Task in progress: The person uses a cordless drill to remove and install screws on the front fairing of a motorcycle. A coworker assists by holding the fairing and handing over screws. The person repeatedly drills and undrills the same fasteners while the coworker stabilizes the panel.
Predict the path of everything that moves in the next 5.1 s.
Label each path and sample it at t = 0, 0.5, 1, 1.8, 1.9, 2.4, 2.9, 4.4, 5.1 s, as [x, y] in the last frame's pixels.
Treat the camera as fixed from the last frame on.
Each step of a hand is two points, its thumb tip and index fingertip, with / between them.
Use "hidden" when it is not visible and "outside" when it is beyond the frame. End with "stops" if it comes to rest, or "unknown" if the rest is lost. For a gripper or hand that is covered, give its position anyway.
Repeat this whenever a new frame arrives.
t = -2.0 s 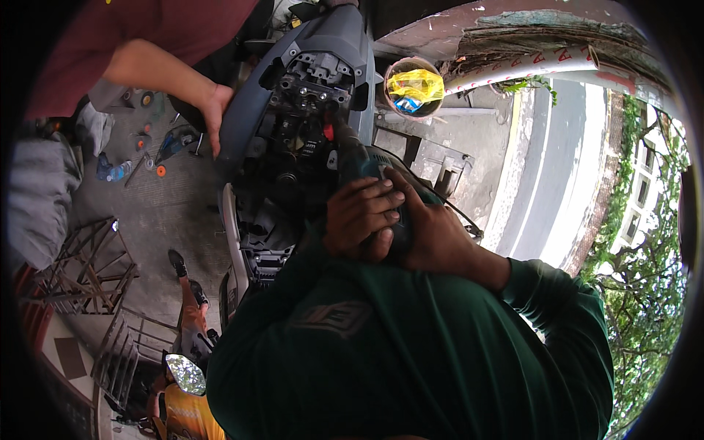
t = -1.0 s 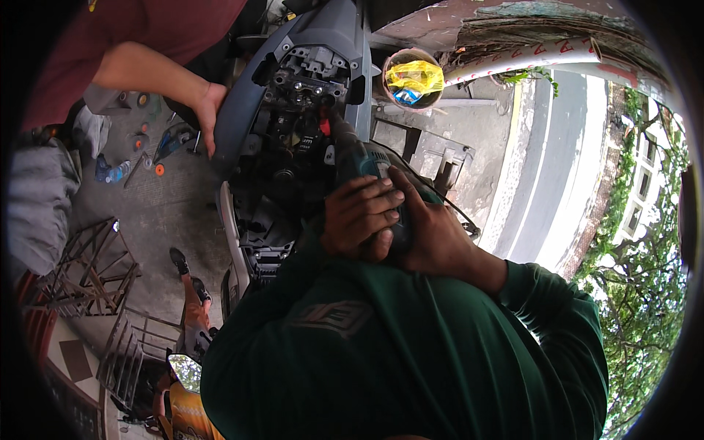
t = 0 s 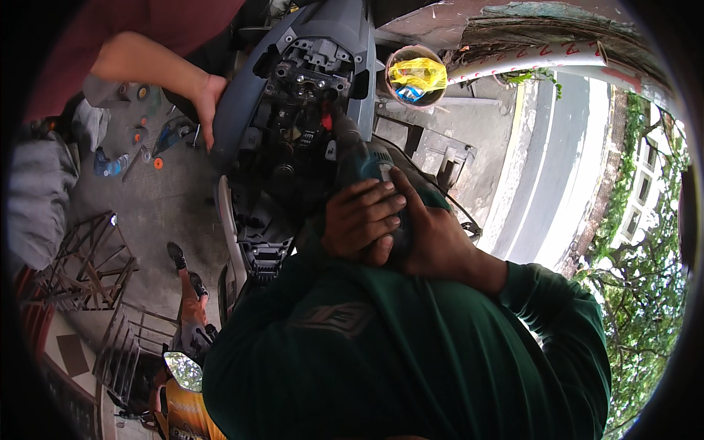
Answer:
teal power drill: [361, 165] [359, 167] [360, 157] [363, 146] [363, 143] [360, 148] [353, 152] [348, 159] [363, 157]
left hand: [386, 233]/[390, 216] [382, 234]/[386, 217] [391, 221]/[392, 204] [401, 203]/[403, 188] [400, 203]/[402, 187] [387, 211]/[391, 194] [379, 217]/[383, 199] [359, 230]/[366, 212] [395, 223]/[400, 207]
right hand: [403, 250]/[403, 168] [401, 251]/[401, 166] [399, 242]/[404, 159] [407, 233]/[410, 145] [405, 232]/[408, 143] [400, 237]/[404, 150] [394, 240]/[401, 152] [386, 254]/[389, 164] [402, 244]/[408, 159]

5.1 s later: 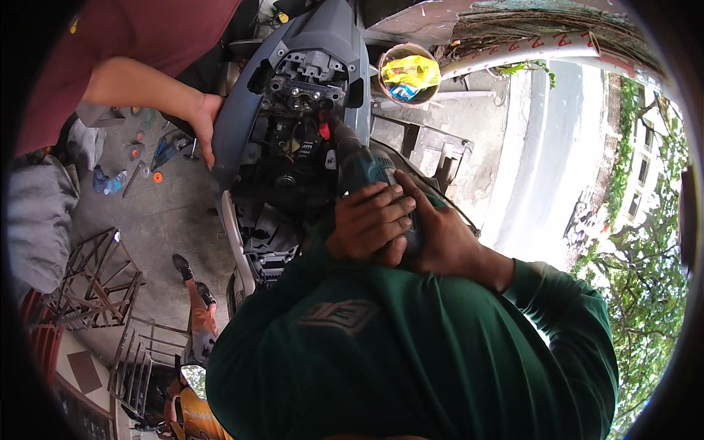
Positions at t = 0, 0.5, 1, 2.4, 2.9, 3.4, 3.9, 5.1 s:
teal power drill: [363, 169] [366, 168] [361, 169] [357, 161] [359, 155] [359, 154] [360, 153] [361, 160]
left hand: [397, 232]/[402, 217] [401, 233]/[404, 217] [387, 236]/[391, 218] [389, 224]/[392, 207] [394, 214]/[396, 200] [394, 213]/[396, 198] [396, 212]/[397, 196] [395, 223]/[398, 204]
right hand: [405, 250]/[407, 168] [413, 251]/[408, 169] [404, 252]/[401, 167] [399, 247]/[400, 159] [402, 240]/[402, 151] [402, 238]/[402, 149] [405, 235]/[402, 149] [408, 243]/[403, 156]

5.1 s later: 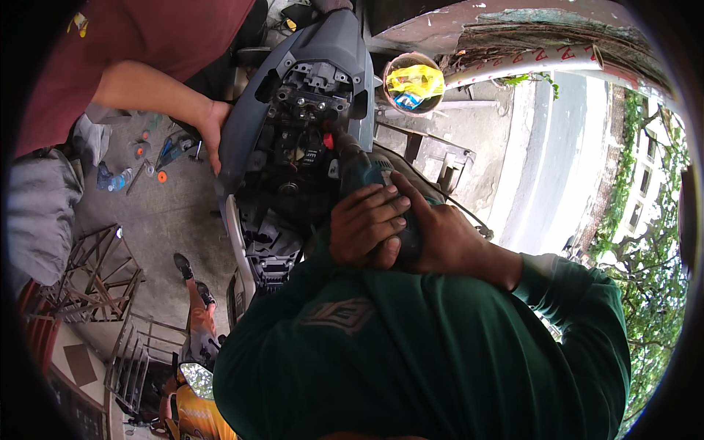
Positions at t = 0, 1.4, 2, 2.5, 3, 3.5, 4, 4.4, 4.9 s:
teal power drill: [363, 173] [355, 189] [355, 187] [354, 182] [359, 171] [363, 169] [365, 171] [365, 171] [356, 172]
left hand: [393, 235]/[397, 217] [367, 258]/[372, 240] [365, 255]/[369, 239] [367, 249]/[372, 235] [384, 239]/[388, 221] [390, 233]/[393, 216] [396, 233]/[398, 216] [395, 234]/[396, 216] [374, 239]/[380, 220]
right hand: [406, 254]/[404, 169] [395, 272]/[387, 187] [393, 270]/[383, 186] [395, 268]/[386, 183] [401, 256]/[399, 171] [403, 252]/[401, 165] [402, 256]/[406, 170] [402, 255]/[404, 171] [396, 257]/[396, 169]

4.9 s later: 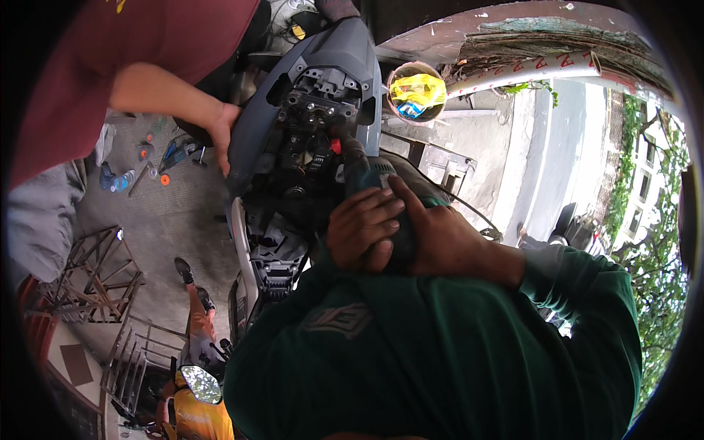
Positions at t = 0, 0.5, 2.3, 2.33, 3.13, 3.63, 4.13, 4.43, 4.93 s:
teal power drill: [366, 175] [355, 176] [368, 190] [368, 190] [372, 190] [367, 192] [368, 186] [370, 180] [373, 172]
left hand: [384, 239]/[389, 222] [366, 236]/[373, 220] [384, 261]/[387, 247] [384, 260]/[387, 245] [385, 260]/[388, 241] [375, 259]/[380, 243] [382, 250]/[386, 234] [388, 243]/[390, 226] [397, 234]/[398, 216]
right hand: [404, 259]/[403, 173] [395, 259]/[393, 172] [408, 273]/[401, 192] [408, 272]/[400, 192] [413, 275]/[397, 193] [407, 275]/[392, 193] [403, 269]/[398, 186] [406, 262]/[402, 178] [408, 255]/[407, 171]

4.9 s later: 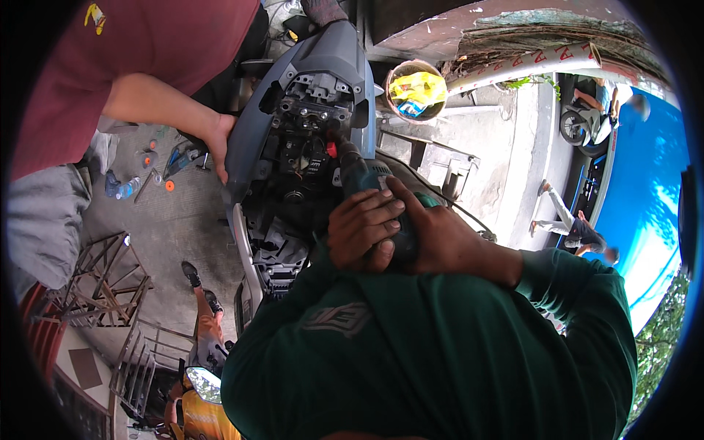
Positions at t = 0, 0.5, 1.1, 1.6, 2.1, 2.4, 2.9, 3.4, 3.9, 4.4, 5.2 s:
teal power drill: [364, 177] [363, 182] [365, 192] [362, 194] [362, 194] [361, 191] [354, 185] [365, 187] [372, 193] [373, 193] [371, 188]
left hand: [388, 240]/[390, 221] [387, 241]/[390, 226] [383, 256]/[387, 240] [380, 258]/[383, 241] [376, 261]/[381, 242] [375, 255]/[380, 239] [362, 250]/[368, 233] [385, 252]/[389, 235] [397, 259]/[401, 242] [397, 258]/[402, 242] [395, 252]/[399, 235]
right hand: [403, 259]/[401, 175] [401, 263]/[398, 179] [404, 271]/[396, 191] [399, 273]/[395, 192] [399, 274]/[393, 191] [397, 272]/[392, 189] [392, 270]/[383, 184] [403, 268]/[397, 186] [411, 270]/[406, 194] stops

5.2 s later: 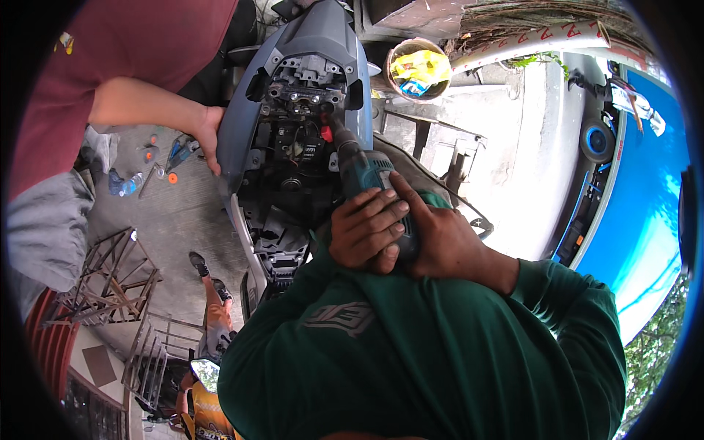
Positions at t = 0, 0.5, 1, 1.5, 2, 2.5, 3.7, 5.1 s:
teal power drill: [364, 173] [362, 175] [359, 174] [359, 179] [356, 185] [355, 183] [360, 162] [363, 161]
left hand: [391, 242]/[395, 223] [385, 247]/[388, 227] [382, 244]/[384, 226] [374, 255]/[380, 233] [365, 261]/[372, 240] [364, 260]/[371, 239] [387, 228]/[391, 209] [392, 226]/[396, 209]
right hand: [412, 257]/[403, 172] [404, 263]/[405, 179] [398, 261]/[402, 176] [398, 268]/[401, 183] [394, 274]/[396, 187] [394, 273]/[395, 188] [405, 247]/[403, 160] [410, 246]/[407, 160]

